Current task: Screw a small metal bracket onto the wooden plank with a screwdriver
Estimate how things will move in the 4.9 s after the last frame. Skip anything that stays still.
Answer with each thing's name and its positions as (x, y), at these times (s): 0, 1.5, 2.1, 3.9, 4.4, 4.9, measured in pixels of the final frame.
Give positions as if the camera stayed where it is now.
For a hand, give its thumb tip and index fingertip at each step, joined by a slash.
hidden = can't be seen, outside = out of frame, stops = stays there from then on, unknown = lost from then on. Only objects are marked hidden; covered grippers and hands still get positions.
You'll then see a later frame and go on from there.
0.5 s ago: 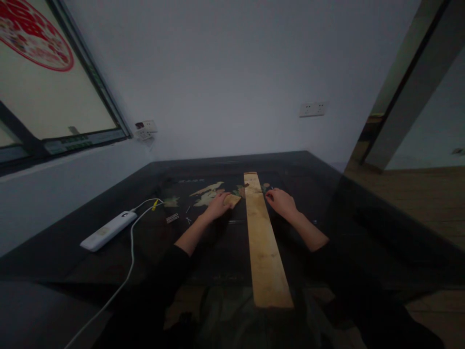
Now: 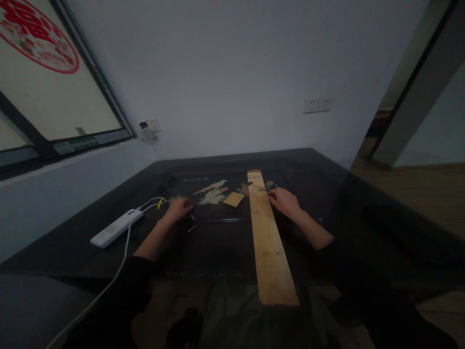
bunch of small silver screws: (193, 219) (211, 220) (237, 224) (241, 230) stops
small metal bracket: (178, 216) (178, 216) (178, 216) (182, 214) (233, 210) (239, 202)
left hand: (191, 207)/(191, 204) (213, 221)/(213, 219) (240, 227)/(239, 223) (182, 216)/(180, 214) (233, 209)/(231, 209) (241, 201)/(238, 201)
right hand: (270, 196)/(269, 197) (265, 199)/(264, 201) (264, 199)/(263, 201) (264, 200)/(263, 201) (251, 200)/(250, 201) (242, 204)/(243, 204)

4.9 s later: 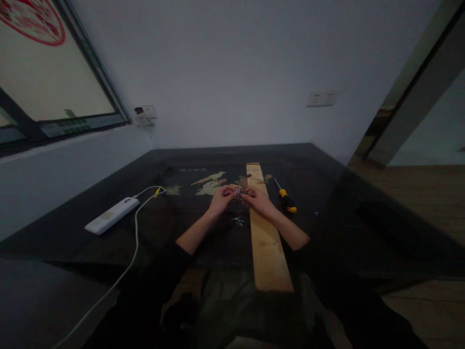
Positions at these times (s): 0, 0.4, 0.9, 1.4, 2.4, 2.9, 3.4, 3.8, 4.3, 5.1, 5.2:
small metal bracket: (238, 193) (240, 191) (242, 190) (244, 190) (244, 191) (246, 194) (248, 199) (252, 202) (245, 196) (239, 195) (239, 195)
left hand: (240, 192)/(237, 193) (240, 190)/(241, 190) (241, 191)/(242, 189) (242, 196)/(243, 191) (246, 198)/(245, 183) (246, 201)/(246, 188) (249, 205)/(247, 197) (252, 207)/(251, 200) (248, 201)/(245, 195) (241, 198)/(237, 191) (241, 199)/(238, 192)
right hand: (241, 196)/(242, 195) (241, 192)/(243, 194) (242, 191)/(244, 194) (244, 194)/(246, 197) (243, 191)/(246, 195) (245, 192)/(248, 197) (262, 186)/(261, 181) (260, 192)/(260, 183) (258, 190)/(256, 184) (243, 219)/(243, 219) (243, 219)/(244, 220)

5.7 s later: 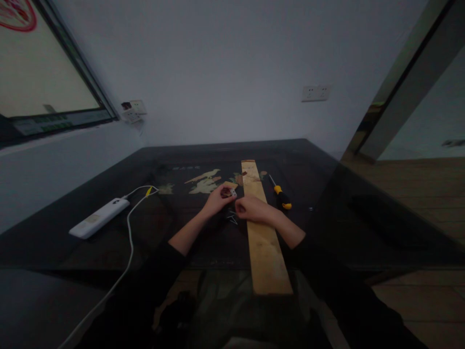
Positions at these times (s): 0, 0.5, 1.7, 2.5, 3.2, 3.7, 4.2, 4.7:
small metal bracket: (233, 194) (244, 190) (246, 200) stops
single small silver screw: (235, 211) (249, 188) (253, 184) (252, 183) (251, 185) (247, 190) stops
left hand: (236, 198)/(232, 190) (248, 194)/(243, 188) (249, 206)/(246, 196) (247, 200)/(244, 195) (247, 199)/(243, 202) (246, 199)/(243, 203) (246, 199)/(242, 199) (245, 200)/(243, 193)
right hand: (240, 214)/(239, 216) (248, 188)/(253, 188) (251, 185)/(254, 183) (253, 186)/(252, 184) (250, 186)/(252, 184) (249, 191)/(246, 190) (247, 194)/(244, 192) (247, 193)/(243, 192)

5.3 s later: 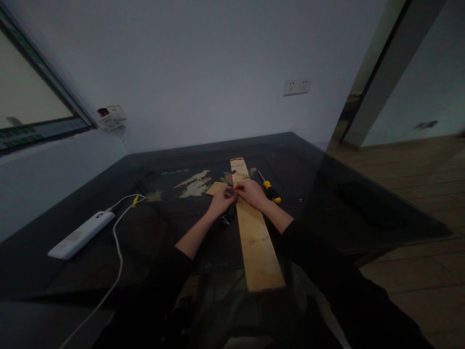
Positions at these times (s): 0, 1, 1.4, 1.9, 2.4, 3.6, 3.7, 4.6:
yellow and black screwdriver: (270, 189) (270, 189) (269, 188) (269, 188) (267, 158) (261, 168) (259, 167) (234, 158)
right hand: (236, 191)/(234, 191) (236, 192)/(233, 192) (262, 187)/(265, 177) (266, 192)/(265, 180) (268, 157)/(275, 152) (261, 160)/(265, 158) (258, 160)/(262, 157) (230, 151)/(224, 140)

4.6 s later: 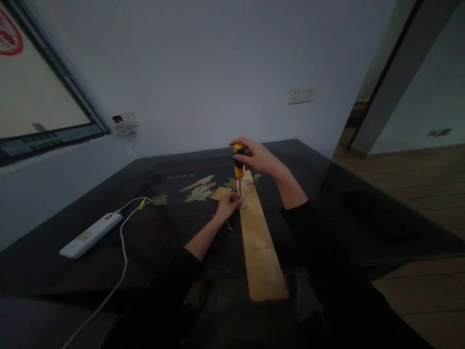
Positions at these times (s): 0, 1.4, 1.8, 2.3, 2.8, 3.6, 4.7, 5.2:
left hand: (242, 200)/(239, 201) (243, 204)/(238, 199) (248, 204)/(241, 202) (251, 207)/(241, 197) (251, 209)/(241, 200) (239, 200)/(240, 195) (241, 190)/(242, 192) (243, 191)/(244, 191)
right hand: (235, 158)/(229, 147) (231, 153)/(233, 151) (231, 155)/(232, 148) (234, 158)/(234, 147) (236, 162)/(233, 149) (235, 159)/(240, 156) stops

